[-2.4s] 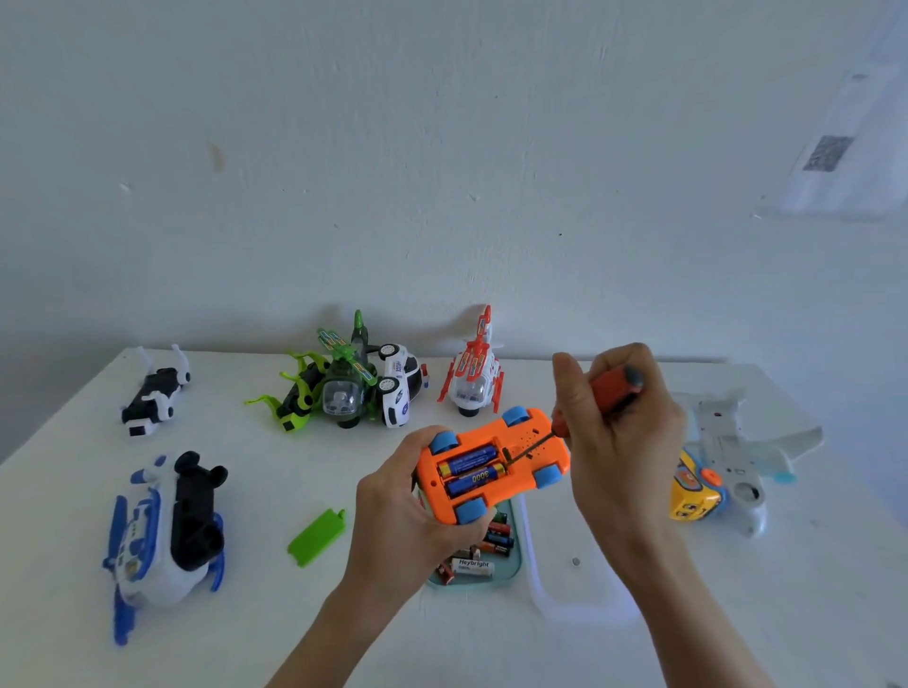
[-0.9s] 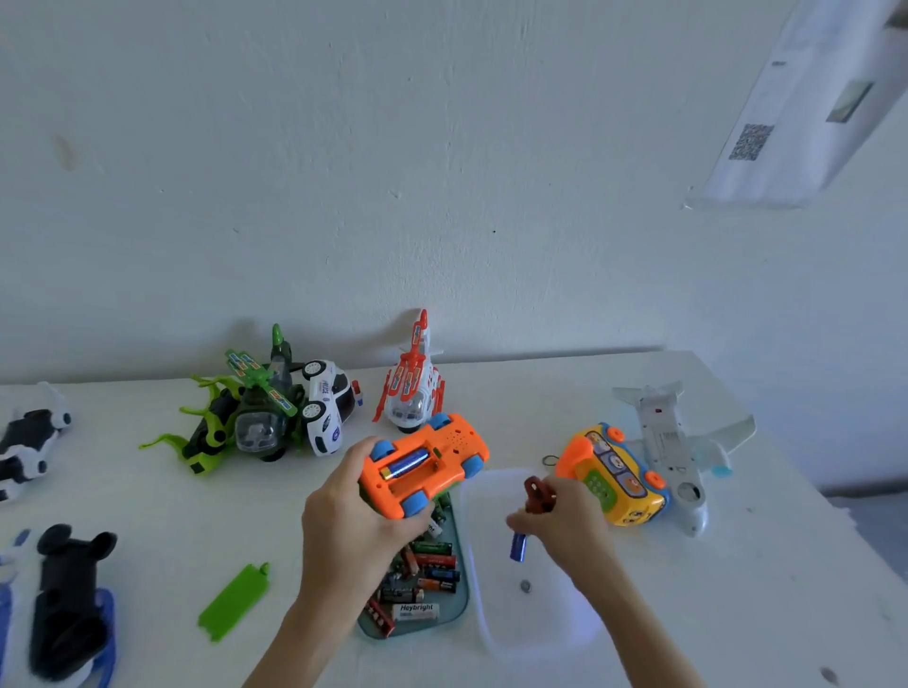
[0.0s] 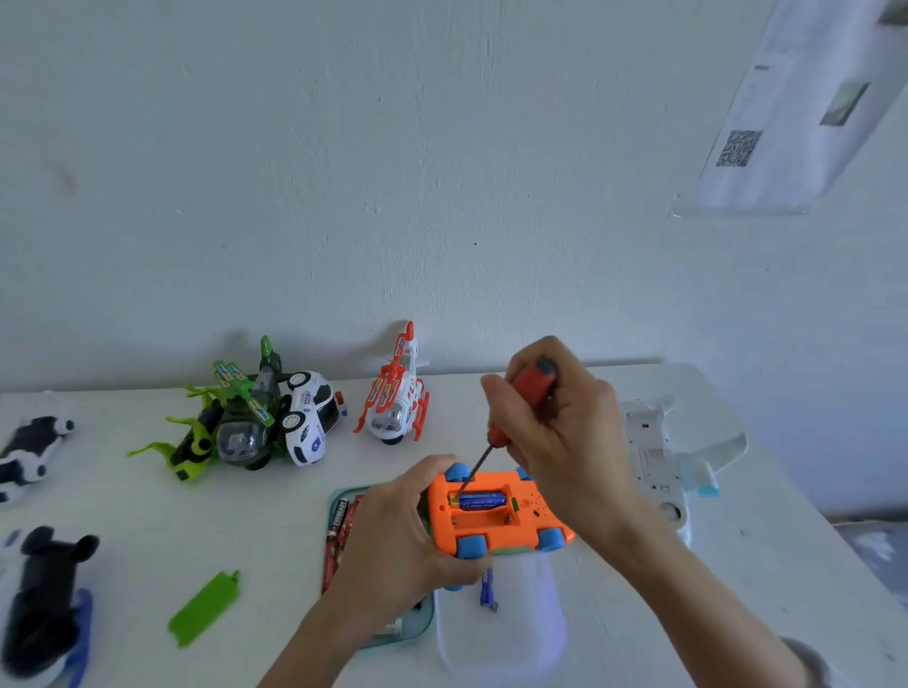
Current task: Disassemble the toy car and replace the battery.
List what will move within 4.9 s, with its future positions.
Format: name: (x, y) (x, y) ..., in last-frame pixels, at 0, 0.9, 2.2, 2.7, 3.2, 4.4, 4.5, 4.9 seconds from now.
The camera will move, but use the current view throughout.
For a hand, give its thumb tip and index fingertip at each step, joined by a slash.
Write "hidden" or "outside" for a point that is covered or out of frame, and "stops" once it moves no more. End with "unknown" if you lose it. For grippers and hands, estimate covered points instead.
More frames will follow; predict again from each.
green toy phone bus with orange base: (497, 514) (507, 539) (369, 476) (321, 470) (288, 485) (337, 494) (352, 499) (366, 508)
red-handled screwdriver: (514, 406) (433, 415) (500, 543) (454, 439) (451, 471) (435, 485) stops
blue AA battery: (478, 499) (493, 517) (483, 584) (441, 581) stops
green AA battery: hidden hidden hidden hidden hidden (408, 413) (388, 431) hidden
left hand: (491, 570)/(475, 484) (497, 583)/(465, 537) (375, 529)/(336, 457) (332, 519)/(277, 458) (305, 536)/(245, 478) (347, 553)/(305, 465) (367, 547)/(327, 460) (403, 552)/(368, 449)
right hand: (479, 377)/(512, 395) (402, 415)/(426, 413) (480, 549)/(497, 538) (454, 451)/(461, 440) (448, 469)/(457, 458) (391, 431)/(412, 396) (378, 443)/(392, 415) (378, 485)/(358, 467)

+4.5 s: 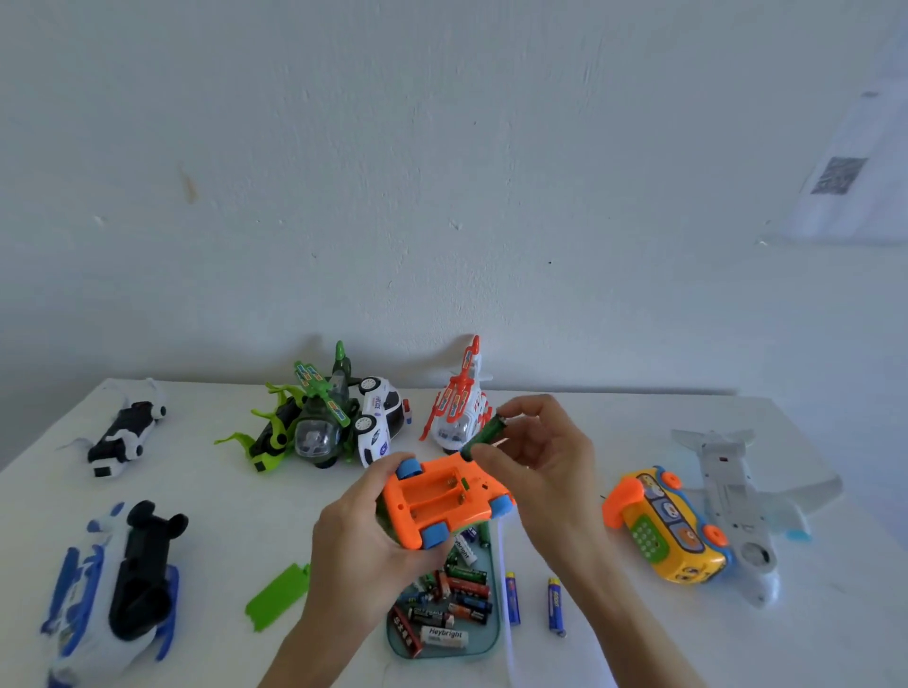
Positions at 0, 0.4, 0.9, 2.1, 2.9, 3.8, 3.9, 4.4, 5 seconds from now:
green toy phone bus with orange base: (445, 501) (461, 511) (461, 506) (399, 479) (439, 500) (374, 491) (349, 492) (196, 468) (247, 479)
green AA battery: (484, 437) hidden hidden (378, 477) (428, 491) (360, 493) (340, 491) (171, 469) (223, 478)
green AA battery: hidden hidden hidden (485, 484) (475, 465) (362, 512) (341, 515) (185, 479) (232, 492)
green battery cover: (277, 596) (277, 596) (277, 596) (277, 596) (277, 596) (277, 596) (277, 596) (277, 596) (351, 494)
left hand: (461, 550)/(421, 460) (497, 559)/(464, 453) (487, 560)/(459, 450) (410, 532)/(370, 463) (476, 550)/(425, 464) (405, 540)/(349, 457) (386, 539)/(327, 462) (213, 507)/(157, 458) (257, 529)/(216, 462)
right hand: (473, 449)/(490, 422) (472, 490)/(458, 470) (432, 506)/(455, 461) (480, 515)/(480, 481) (460, 474)/(477, 448) (372, 486)/(390, 508) (348, 508)/(346, 498) (294, 530)/(281, 519) (375, 498)/(346, 482)

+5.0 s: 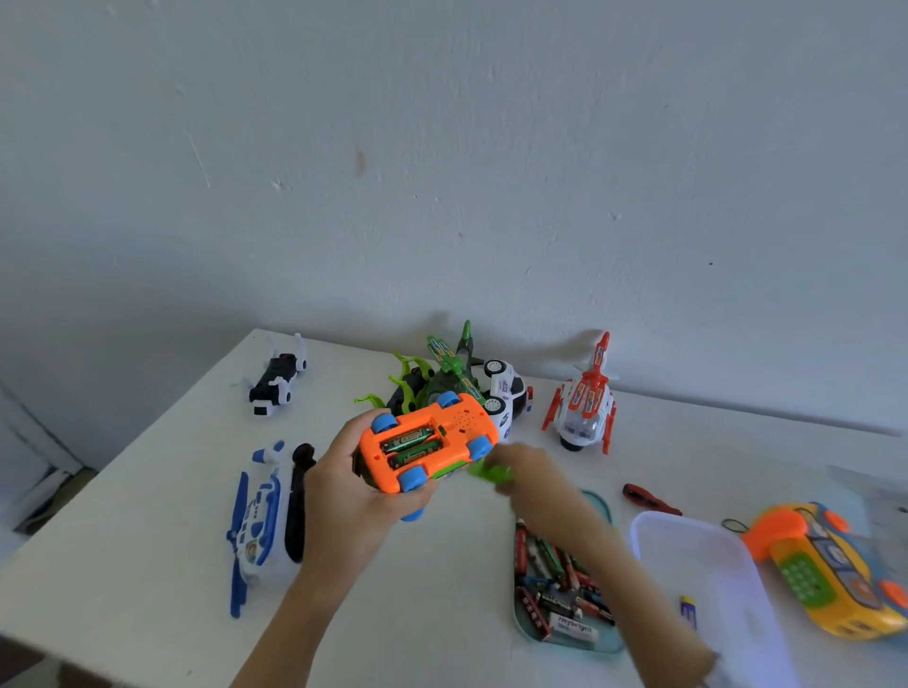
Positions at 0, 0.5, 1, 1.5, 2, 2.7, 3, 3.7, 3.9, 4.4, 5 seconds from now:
green toy phone bus with orange base: (427, 444) (581, 474) (664, 490) (674, 488) (679, 471) (730, 468) (813, 424) (812, 444) (780, 431) (788, 445) (799, 450)
green AA battery: (407, 440) (565, 459) hidden hidden hidden hidden hidden hidden hidden hidden hidden
green AA battery: (414, 454) (590, 477) hidden hidden hidden hidden hidden hidden hidden hidden hidden
green battery cover: (491, 472) (608, 452) (713, 485) (715, 484) (702, 462) hidden hidden hidden hidden hidden hidden
white toy airplane: (887, 518) (887, 518) (887, 518) (887, 518) (887, 518) (887, 518) (887, 518) (887, 518) (887, 518) outside outside
left hand: (437, 492)/(399, 423) (612, 524)/(577, 433) (715, 553)/(667, 446) (722, 547)/(675, 445) (710, 535)/(667, 435) (774, 474)/(727, 405) (845, 433)/(797, 382) (817, 414)/(802, 433) (789, 401)/(777, 420) (804, 418)/(792, 425) (793, 435)/(755, 402)
right hand: (512, 481)/(483, 460) (633, 476)/(591, 453) (734, 519)/(686, 497) (725, 523)/(697, 498) (672, 571)/(703, 441) (722, 504)/(760, 429) (813, 437)/(823, 410) (828, 415)/(809, 445) (846, 447)/(879, 421) outside (889, 547)/outside

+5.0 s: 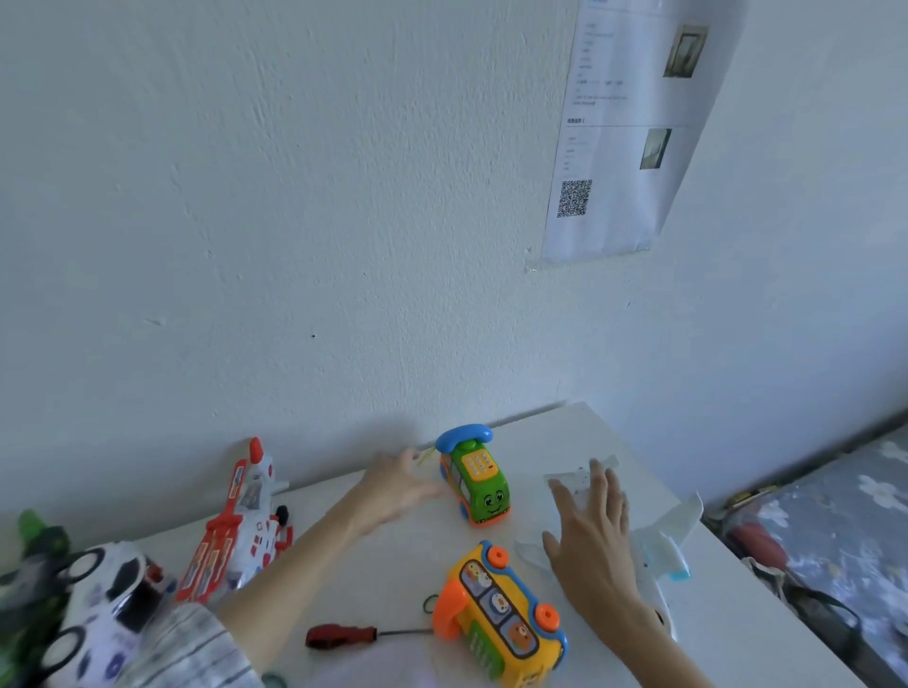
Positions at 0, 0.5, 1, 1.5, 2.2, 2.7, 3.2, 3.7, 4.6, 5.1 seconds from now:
red-handled screwdriver: (357, 636) (357, 636) (357, 636) (357, 636) (344, 635) (335, 635) outside (585, 616) outside outside
white toy airplane: (636, 565) (623, 581) stops
red and white toy helicopter: (234, 536) (235, 560) (90, 659) outside outside stops
yellow toy phone bus with blue base: (499, 616) (475, 622) (473, 624) (497, 613) outside outside outside outside outside outside
clear plastic tub: (376, 670) (376, 670) (376, 670) (376, 670) (376, 670) (376, 670) outside outside outside outside
left hand: (447, 482)/(421, 452) (254, 583)/(245, 519) (119, 665)/(99, 622) (138, 684)/(61, 587) outside outside outside outside outside outside
right hand: (548, 550)/(557, 493) (464, 576)/(476, 545) (460, 597)/(479, 549) (470, 598)/(494, 541) outside (341, 661)/(340, 614) outside (579, 617)/(585, 625) outside (530, 676)/outside

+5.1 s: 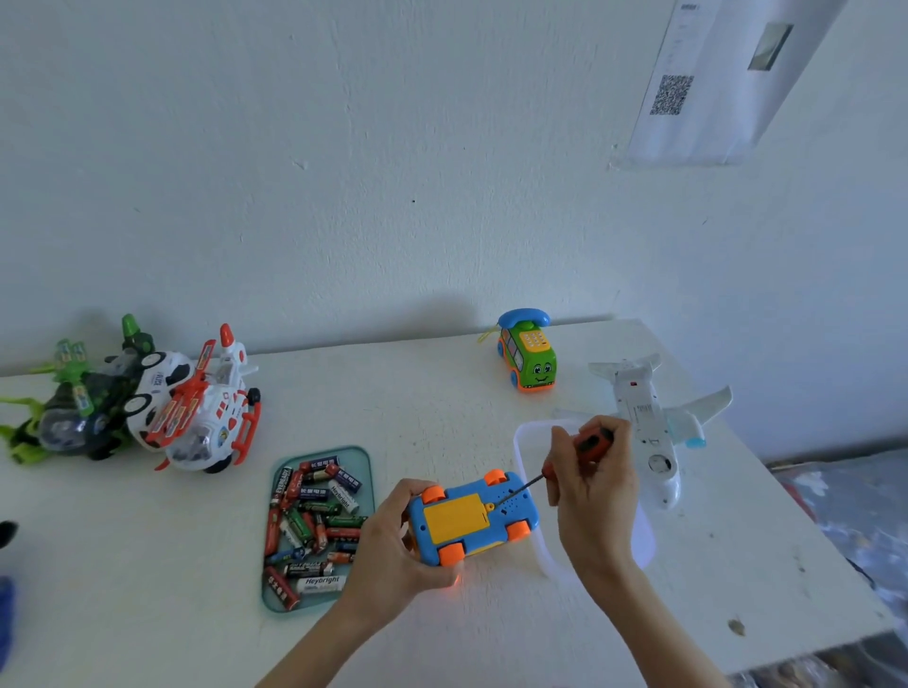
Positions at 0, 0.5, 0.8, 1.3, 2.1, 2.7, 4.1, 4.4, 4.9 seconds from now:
red-handled screwdriver: (575, 455) (559, 475) (602, 438) (487, 494) (510, 393) (508, 441) (484, 487) (571, 455) (506, 387)
yellow toy phone bus with blue base: (472, 521) (475, 518) (472, 515) (454, 519) (473, 514) (463, 515) (441, 512) (460, 507) (468, 506)
yellow battery cover: (457, 518) (462, 514) (464, 508) (454, 509) (451, 453) stops
white AA battery: hidden hidden hidden hidden (458, 521) (454, 521) (439, 513) (556, 494) (538, 503)
white AA battery: hidden hidden hidden hidden (452, 506) (446, 505) (431, 501) (440, 499) (453, 494)
left hand: (461, 569)/(445, 502) (462, 566)/(449, 503) (460, 562)/(445, 500) (461, 562)/(441, 500) (460, 564)/(444, 487) (458, 566)/(435, 492) (454, 558)/(431, 494) (447, 562)/(433, 490) (461, 551)/(449, 476)
right hand: (560, 429)/(579, 442) (555, 450)/(560, 470) (578, 413)/(596, 429) (458, 513)/(479, 493) (483, 383)/(505, 402) (485, 423)/(507, 434) (452, 491)/(464, 495) (559, 474)/(569, 477) (488, 361)/(503, 383)

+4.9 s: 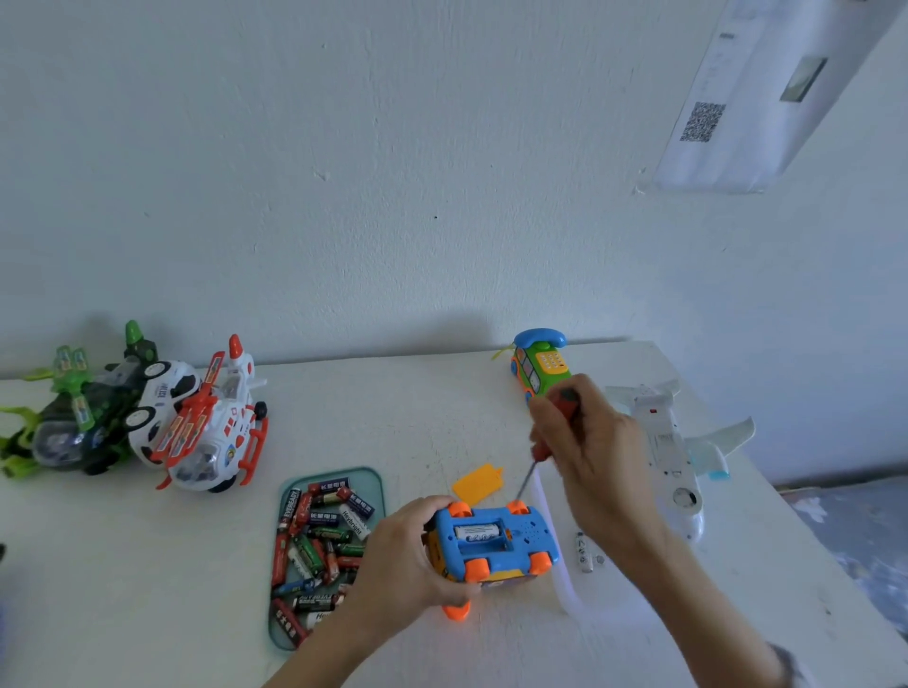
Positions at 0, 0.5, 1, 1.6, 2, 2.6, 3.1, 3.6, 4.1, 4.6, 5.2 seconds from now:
red-handled screwdriver: (552, 428) (487, 457) (438, 450) (499, 412) (483, 497) (599, 497) (465, 491) (461, 503) (456, 515) stops
yellow toy phone bus with blue base: (492, 543) (484, 545) (491, 553) (496, 546) (480, 548) (494, 540) (327, 423) (212, 458) (206, 470) (214, 479) (267, 483)
white AA battery: (478, 532) (480, 530) (482, 536) (478, 529) (473, 521) (602, 552) (587, 556) (572, 561) stops
left hand: (484, 594)/(471, 510) (488, 590)/(462, 515) (486, 593)/(457, 533) (479, 590)/(462, 528) (483, 589)/(464, 522) (498, 587)/(470, 519) (339, 483)/(288, 418) (226, 519)/(152, 454) (218, 527)/(147, 470) (230, 534)/(158, 478) (275, 544)/(216, 480)
right hand: (529, 397)/(542, 419) (464, 431)/(482, 444) (404, 443)/(432, 444) (448, 412)/(486, 411) (462, 519)/(472, 498) (587, 532)/(605, 509) (457, 486)/(469, 488) (384, 527)/(380, 504) (366, 542)/(367, 542) (370, 551)/(365, 541) (381, 533)/(376, 528)

